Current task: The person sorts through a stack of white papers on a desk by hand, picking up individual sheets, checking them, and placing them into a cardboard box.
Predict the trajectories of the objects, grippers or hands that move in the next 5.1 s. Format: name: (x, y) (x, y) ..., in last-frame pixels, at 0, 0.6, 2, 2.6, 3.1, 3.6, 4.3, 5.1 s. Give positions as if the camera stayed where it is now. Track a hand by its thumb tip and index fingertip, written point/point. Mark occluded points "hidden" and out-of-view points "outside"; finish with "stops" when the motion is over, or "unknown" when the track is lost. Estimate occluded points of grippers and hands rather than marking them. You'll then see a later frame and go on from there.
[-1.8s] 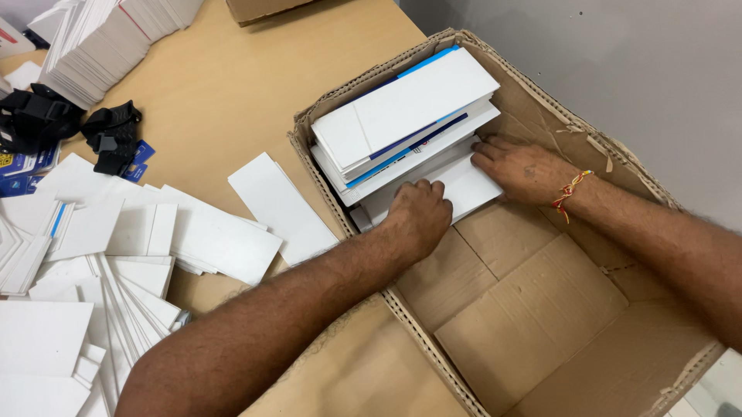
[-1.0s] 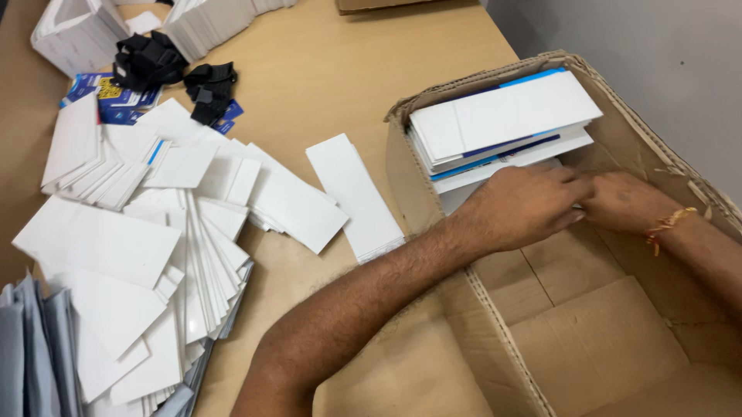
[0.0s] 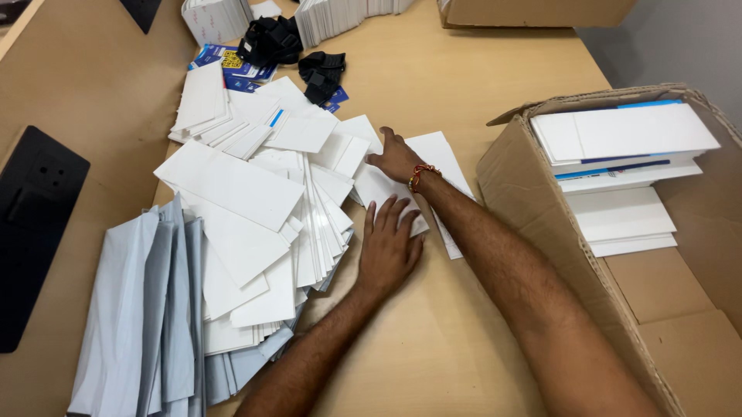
stack of white paper cards: hidden (401, 226) (403, 197) (419, 191) (397, 176) (394, 200) (419, 189) (417, 171)
fanned pile of white paper cards: (383, 180) (396, 192) (422, 192) (427, 198) (406, 191) (412, 205) stops
left hand: (420, 239)/(410, 212) (406, 243)/(365, 204) (404, 230)/(385, 196) (404, 224)/(386, 194) (443, 252)/(400, 206) (404, 247)/(391, 226) (376, 229)/(372, 215) (403, 193)/(396, 173)
right hand: (369, 158)/(386, 131) (390, 217)/(410, 187) (413, 236)/(432, 203) (418, 241)/(436, 196) (405, 209)/(415, 176) (404, 237)/(414, 206) (438, 209)/(432, 191) (433, 195)/(432, 170)

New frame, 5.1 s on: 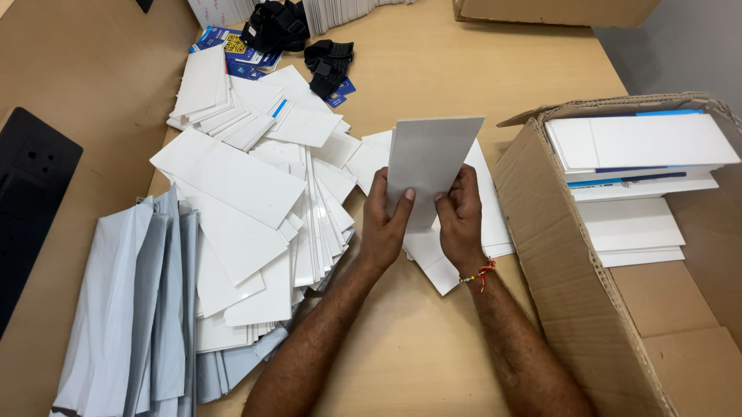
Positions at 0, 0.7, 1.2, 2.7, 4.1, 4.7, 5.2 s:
stack of white paper cards: (427, 168) (348, 148) (365, 172) (385, 182) (378, 184) (399, 171) (431, 152)
left hand: (410, 191)/(404, 169) (345, 173)/(346, 164) (356, 177)/(357, 170) (370, 179)/(366, 164) (358, 179)/(360, 169) (385, 179)/(380, 159) (414, 156)/(404, 135)
right hand: (442, 193)/(442, 167) (414, 224)/(424, 192) (447, 195)/(469, 156) (463, 185)/(468, 163) (431, 195)/(438, 176) (415, 180)/(432, 147) (438, 162)/(445, 141)

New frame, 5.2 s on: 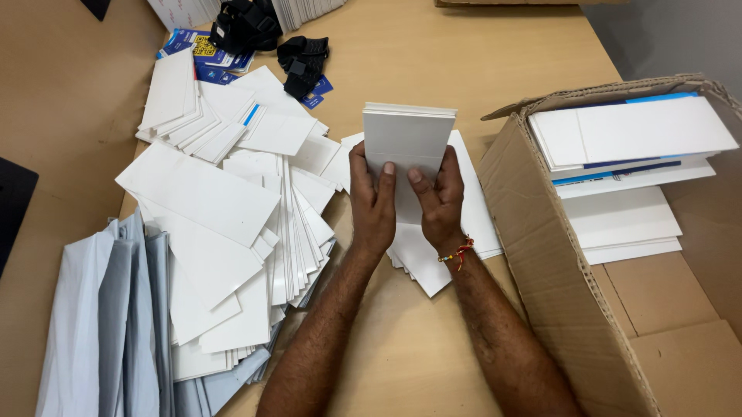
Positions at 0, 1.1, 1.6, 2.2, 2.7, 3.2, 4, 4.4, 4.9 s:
stack of white paper cards: (407, 160) (363, 120) (500, 80) outside (645, 232) (622, 230) (630, 216) stops
left hand: (391, 163)/(380, 141) (433, 209)/(364, 169) (472, 191)/(429, 108) (648, 276)/(673, 181) (553, 275)/(637, 223) (567, 279)/(564, 270) (657, 257)/(644, 246) (461, 202)/(460, 201) (369, 229)/(358, 206)
right hand: (417, 169)/(424, 144) (397, 125)/(393, 88) (589, 61)/(556, 22) outside (699, 265)/(679, 213) (694, 240)/(685, 225) (674, 237)/(675, 235) (658, 201)/(666, 201) (391, 243)/(383, 187)

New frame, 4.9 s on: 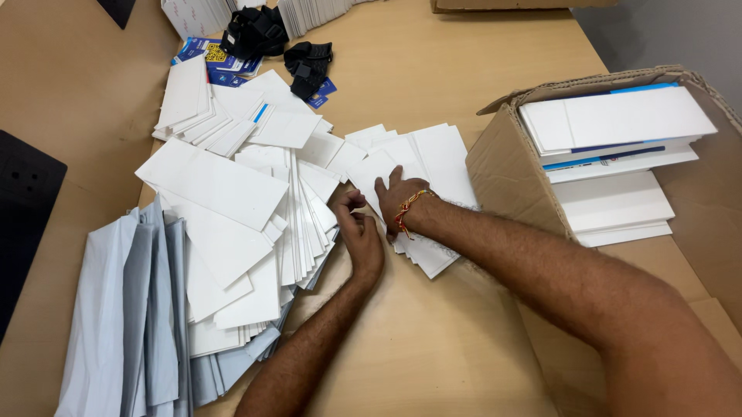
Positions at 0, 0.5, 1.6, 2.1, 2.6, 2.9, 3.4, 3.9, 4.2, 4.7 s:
stack of white paper cards: (388, 191) (394, 159) (371, 198) (370, 199) (370, 198) (373, 200) (373, 199) (381, 187) (375, 199) (375, 199)
left hand: (368, 214)/(358, 193) (373, 204)/(365, 188) (371, 198)/(375, 185) (371, 194)/(372, 186) (370, 195)/(370, 190) (371, 197)/(370, 194) (372, 195)/(369, 194) (364, 190)/(370, 195) (371, 195)/(371, 194) (370, 194)/(371, 193)
right hand: (389, 229)/(381, 176) (394, 180)/(390, 157) (415, 192)/(428, 167) (445, 151)/(446, 139) (402, 193)/(399, 184) (404, 198)/(421, 164) (422, 176)/(423, 150) (405, 194)/(400, 157) (415, 188)/(423, 167) (432, 178)/(440, 170)

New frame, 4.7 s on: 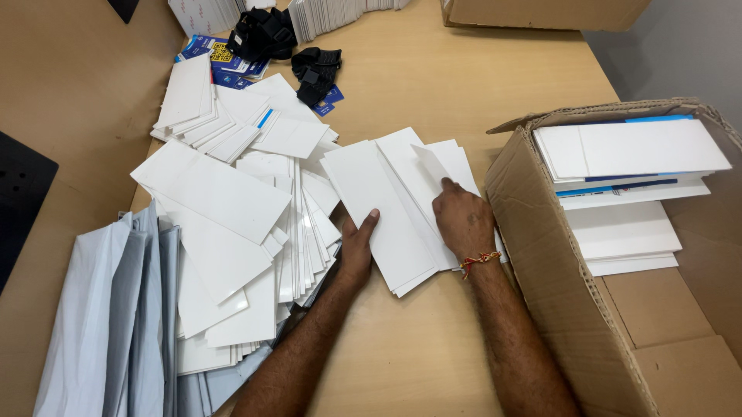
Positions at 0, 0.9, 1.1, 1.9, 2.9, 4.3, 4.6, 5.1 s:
stack of white paper cards: (380, 217) (379, 215) (378, 215) (385, 203) (422, 177) (417, 186) (375, 154) (425, 154)
left hand: (376, 212)/(376, 210) (375, 211)/(376, 211) (375, 211)/(376, 212) (365, 205)/(372, 207) (407, 200)/(393, 167) (442, 217)/(371, 171) (444, 232)/(368, 200) (446, 234)/(387, 173)
right hand: (441, 198)/(449, 190) (417, 206)/(428, 183) (416, 212)/(432, 185) (420, 198)/(403, 189) (429, 198)/(445, 165) (453, 169)/(446, 159) (405, 133)/(394, 119) (495, 138)/(479, 126)

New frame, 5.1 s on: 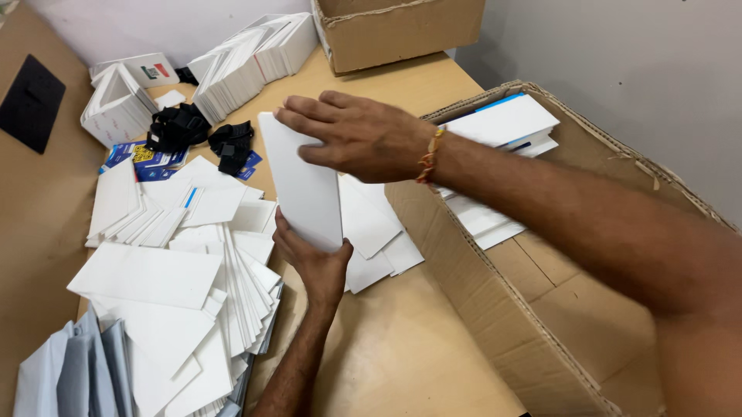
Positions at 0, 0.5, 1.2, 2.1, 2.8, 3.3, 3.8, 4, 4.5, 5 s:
stack of white paper cards: (304, 183) (546, 150) (516, 195) (496, 201) (500, 193) stops
white paper card: hidden hidden (343, 209) (343, 209) (343, 209) (348, 217) (340, 204) (340, 216) (344, 208) (321, 224)
left hand: (349, 241)/(278, 208) (488, 218)/(487, 130) (485, 231)/(511, 201) (468, 249)/(467, 240) (428, 209)/(425, 204) (314, 247)/(311, 237) (310, 244)/(309, 237) (310, 244)/(309, 236) (310, 243)/(309, 236) (305, 241)/(295, 224)
right hand: (331, 155)/(314, 150) (613, 154)/(581, 101) (565, 205)/(539, 174) (558, 191)/(564, 192) (518, 167)/(529, 162) (326, 206)/(336, 198) (330, 224)/(337, 214) (333, 229)/(336, 218) (337, 221)/(348, 207) (321, 208)/(321, 202)

